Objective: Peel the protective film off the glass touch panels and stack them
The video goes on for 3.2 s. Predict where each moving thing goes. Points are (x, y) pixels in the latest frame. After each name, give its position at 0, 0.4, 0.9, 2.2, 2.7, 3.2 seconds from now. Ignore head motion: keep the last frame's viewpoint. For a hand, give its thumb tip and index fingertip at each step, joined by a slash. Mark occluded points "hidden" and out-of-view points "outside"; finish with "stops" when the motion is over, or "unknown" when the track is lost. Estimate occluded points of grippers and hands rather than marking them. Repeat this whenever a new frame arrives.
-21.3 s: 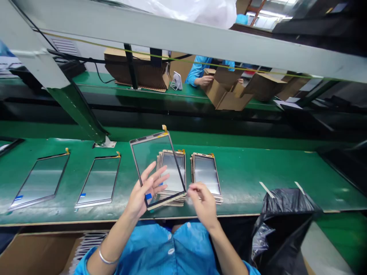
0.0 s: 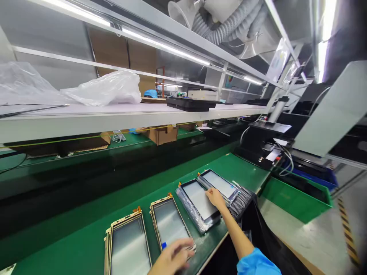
glass touch panel with gold frame: (200, 198) (200, 201) (203, 202) (192, 198) (135, 231) (117, 247)
clear plastic protective film: (198, 199) (199, 202) (202, 204) (195, 199) (137, 231) (119, 246)
left hand: (187, 250)/(190, 243) (190, 194)/(188, 194) (184, 189)/(182, 190) (180, 197)/(180, 190) (119, 232)/(123, 220) (84, 256)/(110, 232)
right hand: (205, 190)/(207, 193) (206, 189)/(205, 192) (185, 199)/(187, 195) (200, 171)/(204, 181) outside outside

